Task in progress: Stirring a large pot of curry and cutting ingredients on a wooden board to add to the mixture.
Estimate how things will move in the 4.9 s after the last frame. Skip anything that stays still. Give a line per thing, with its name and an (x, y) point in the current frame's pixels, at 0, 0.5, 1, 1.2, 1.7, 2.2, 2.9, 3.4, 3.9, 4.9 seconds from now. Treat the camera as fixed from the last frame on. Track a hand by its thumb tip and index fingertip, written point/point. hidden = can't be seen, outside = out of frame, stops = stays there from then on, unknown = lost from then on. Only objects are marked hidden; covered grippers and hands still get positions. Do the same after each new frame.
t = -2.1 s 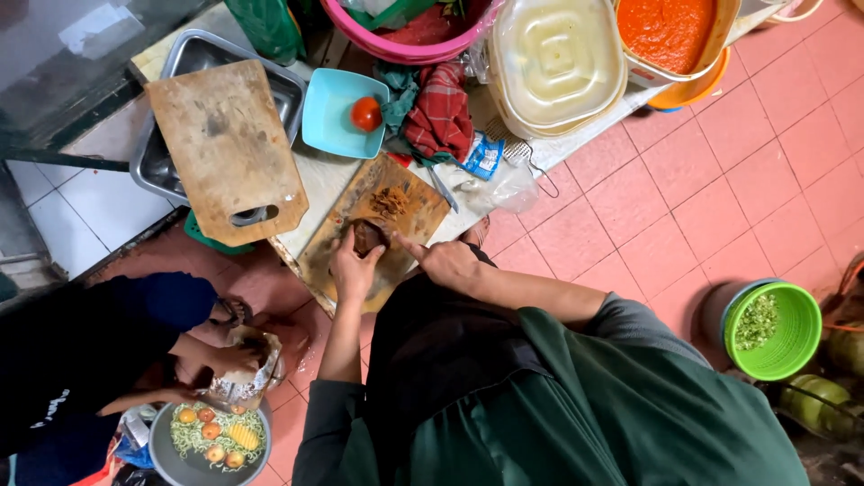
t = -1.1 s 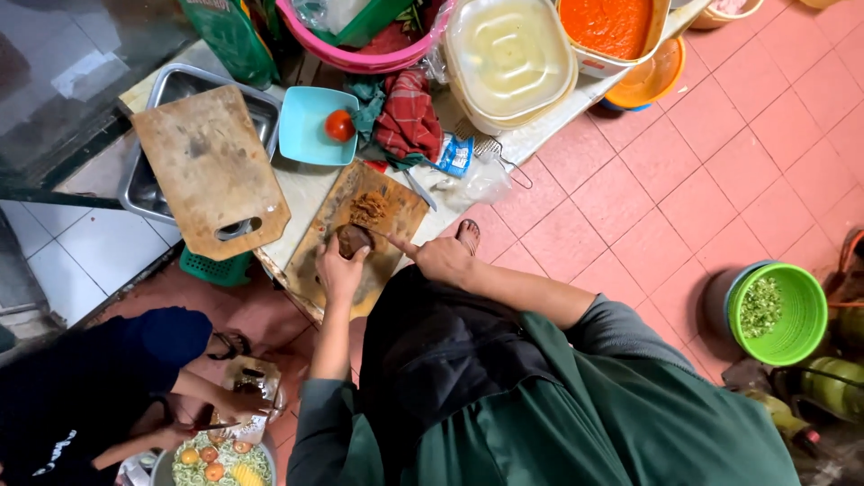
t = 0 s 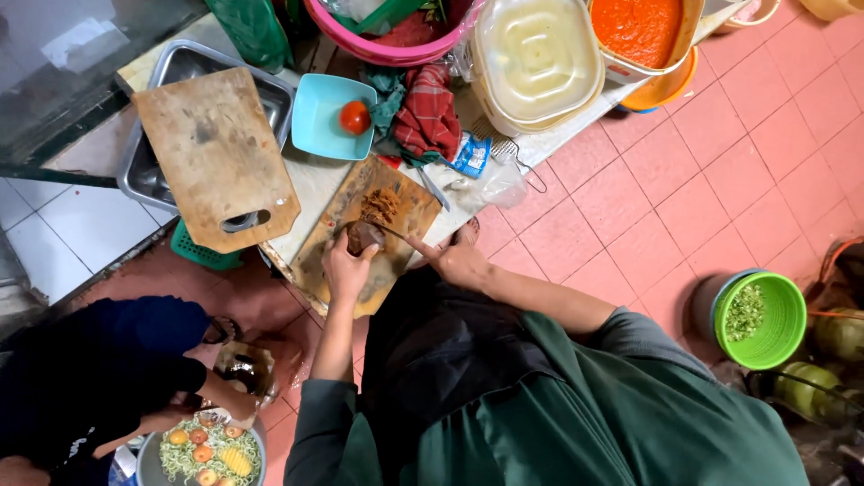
red-handled knife: (404, 239) (385, 224) (405, 234) (398, 230) (385, 213) (408, 236) (406, 231) (391, 223) (409, 231) (378, 220)
left hand: (377, 246)/(348, 230) (381, 249)/(354, 233) (383, 241)/(357, 243) (386, 243)/(356, 242) (382, 238)/(351, 235) (383, 243)/(359, 227) (378, 237)/(350, 232) (377, 234)/(349, 228) (374, 235)/(350, 230) (367, 227)/(346, 228)
right hand: (426, 254)/(400, 227) (401, 242)/(383, 216) (428, 253)/(409, 231) (415, 259)/(398, 225) (406, 234)/(387, 210) (428, 261)/(411, 234) (430, 252)/(411, 227) (404, 240)/(387, 221) (425, 250)/(407, 228) (391, 238)/(372, 212)

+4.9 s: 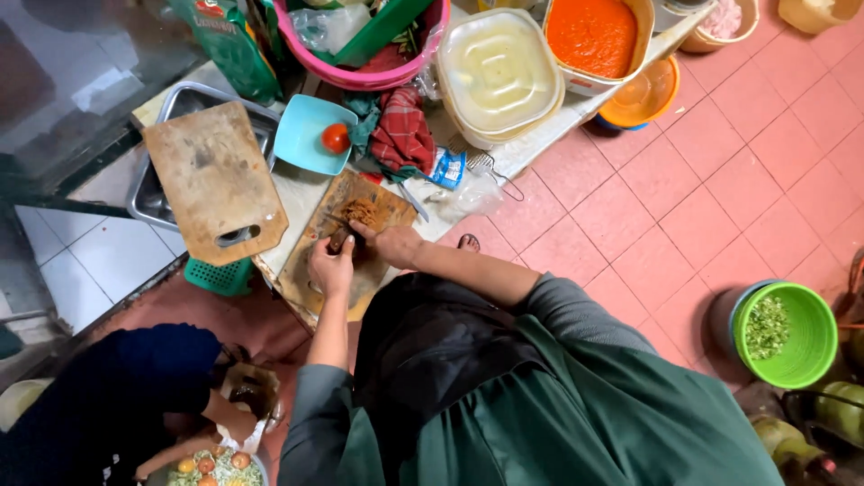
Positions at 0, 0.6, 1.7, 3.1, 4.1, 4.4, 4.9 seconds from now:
red-handled knife: (359, 228) (390, 242) (393, 235) (386, 238) (348, 222) (374, 227) (374, 235)
left hand: (352, 238)/(332, 239) (352, 240)/(334, 236) (351, 242)/(336, 230) (347, 241)/(327, 236) (365, 250)/(334, 235) stops
right hand: (371, 245)/(353, 221) (404, 259)/(388, 237) (418, 254)/(395, 232) (413, 257)/(393, 238) (367, 241)/(350, 219) (396, 243)/(376, 224) (392, 254)/(376, 231)

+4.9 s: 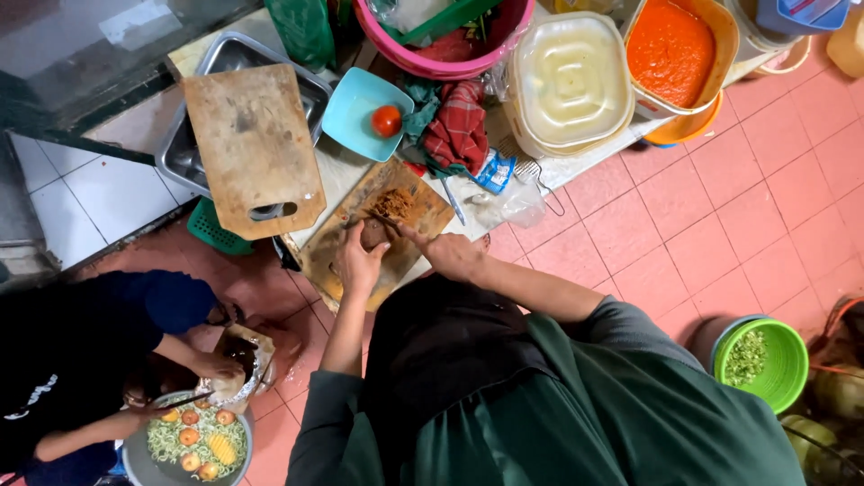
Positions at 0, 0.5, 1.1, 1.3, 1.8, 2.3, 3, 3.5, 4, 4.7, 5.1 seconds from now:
red-handled knife: (404, 229) (383, 214) (393, 221) (395, 220) (416, 239) (389, 217) (401, 238) (416, 225) (394, 225) (403, 232) (403, 225)
right hand: (420, 251)/(405, 225) (399, 231)/(382, 209) (414, 243)/(394, 220) (410, 234)/(395, 213) (436, 260)/(419, 236) (406, 245)/(391, 214) (428, 269)/(406, 237) (435, 246)/(418, 221) (412, 239)/(393, 219) (431, 253)/(406, 226) (418, 245)/(412, 234)

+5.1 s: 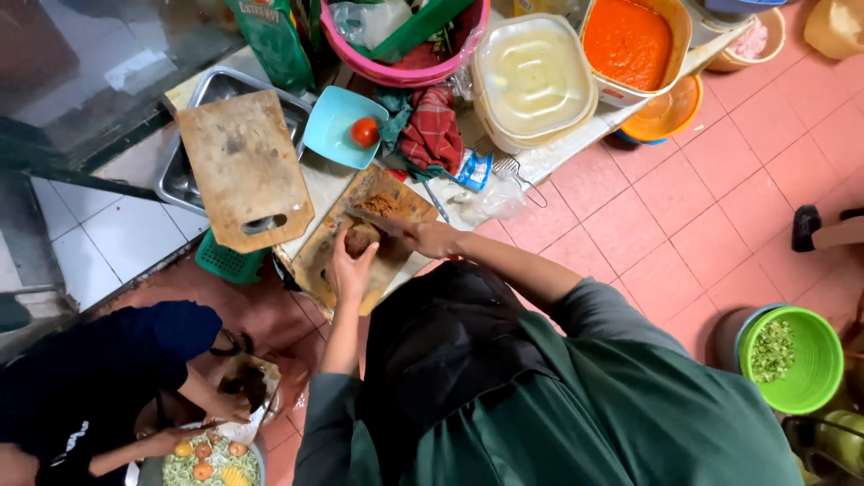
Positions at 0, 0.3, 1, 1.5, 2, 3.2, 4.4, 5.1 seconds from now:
small wooden cutting board: (365, 238) (365, 238) (365, 238) (365, 238) (365, 238) (365, 238) (464, 228) (801, 233)
red-handled knife: (386, 224) (397, 237) (382, 233) (389, 220) (406, 226) (418, 213) (587, 236) outside
brown block of palm sugar: (360, 240) (356, 243) (357, 240) (350, 239) (349, 234) (233, 159) hidden hidden
pile of brown palm sugar shavings: (379, 205) (379, 205) (379, 205) (379, 205) (379, 205) (379, 205) (499, 209) (851, 245)
left hand: (378, 244)/(347, 230) (372, 244)/(342, 234) (375, 242)/(345, 230) (369, 242)/(339, 230) (352, 251)/(333, 226) (266, 239)/(253, 238) (417, 229)/(420, 241) (803, 187)/(798, 193)
right hand: (401, 243)/(396, 233) (423, 255)/(400, 233) (398, 250)/(380, 228) (409, 243)/(396, 221) (428, 247)/(412, 228) (440, 241)/(428, 217) (583, 258)/(600, 228) outside

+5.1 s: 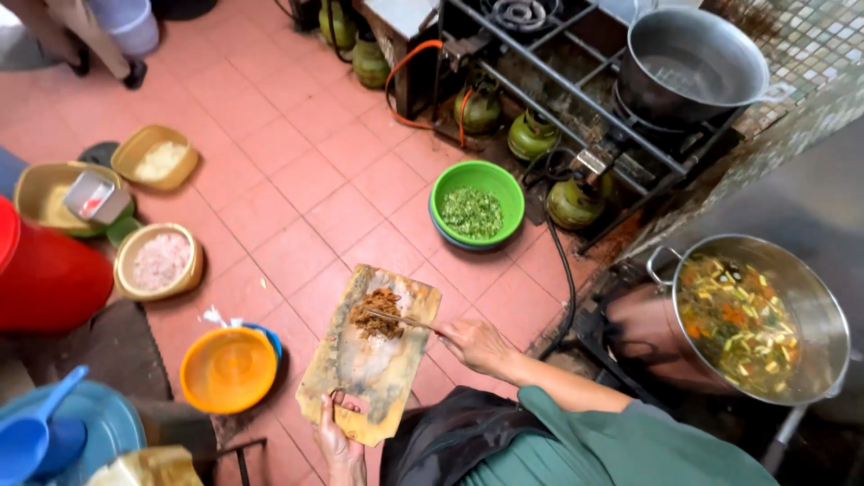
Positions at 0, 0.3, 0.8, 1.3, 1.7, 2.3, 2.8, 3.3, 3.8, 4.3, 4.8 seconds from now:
small wooden cutting board: (370, 352) (363, 217) (343, 167) (372, 131) (424, 64) (464, 2) (482, 5) outside outside outside outside
red-handled knife: (425, 325) (414, 202) (355, 120) (389, 78) (450, 17) outside outside outside outside outside outside
pile of brown palm sugar shavings: (377, 313) (372, 181) (349, 133) (379, 98) (437, 33) outside hidden hidden hidden hidden hidden
left hand: (324, 397)/(331, 391) (316, 235)/(323, 236) (295, 173)/(302, 174) (331, 131)/(337, 133) (382, 60)/(387, 64) outside outside outside outside outside outside
right hand: (445, 339)/(431, 324) (433, 219)/(427, 201) (374, 126)/(369, 116) (417, 92)/(398, 74) (468, 29)/(456, 22) outside outside outside/(523, 22) outside outside outside

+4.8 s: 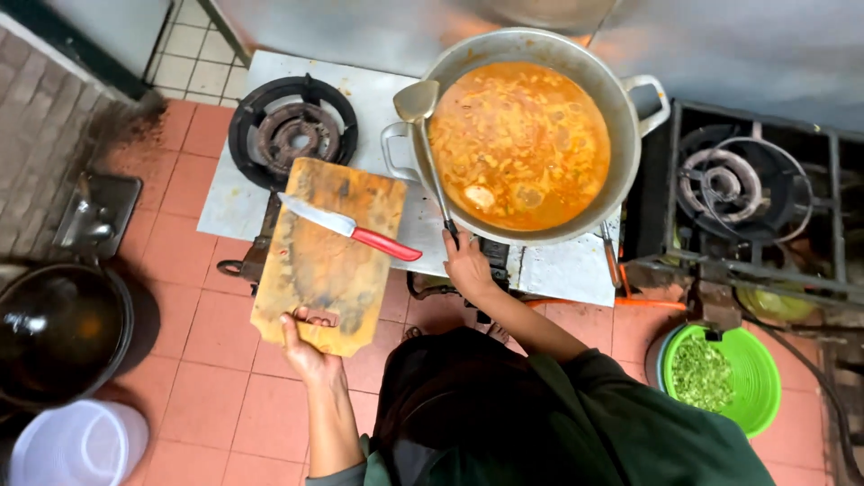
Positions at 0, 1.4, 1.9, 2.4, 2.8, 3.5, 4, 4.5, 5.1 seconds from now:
small wooden cutting board: (331, 255) (495, 256) (438, 192) (375, 158) (378, 215) (387, 204) (349, 223) (278, 279) hidden
red-handled knife: (351, 229) (519, 263) (458, 120) (397, 39) (395, 133) (409, 123) (373, 153) (321, 232) hidden
long metal spatula with black handle: (432, 165) (819, 337) (666, 218) (603, 56) (602, 103) (546, 92) (487, 61) (468, 150) hidden
left hand: (282, 316)/(294, 313) (430, 276)/(438, 281) (376, 214)/(387, 220) (327, 185)/(339, 188) (337, 231)/(348, 235) (349, 215)/(357, 221) (312, 239)/(316, 252) (306, 382)/(305, 384) (397, 372)/(386, 382)
right hand: (448, 261)/(446, 229) (810, 397)/(825, 408) (682, 292)/(693, 292) (649, 178)/(662, 154) (648, 187)/(659, 192) (576, 196)/(584, 190) (546, 200)/(544, 179) (476, 276)/(483, 249) outside

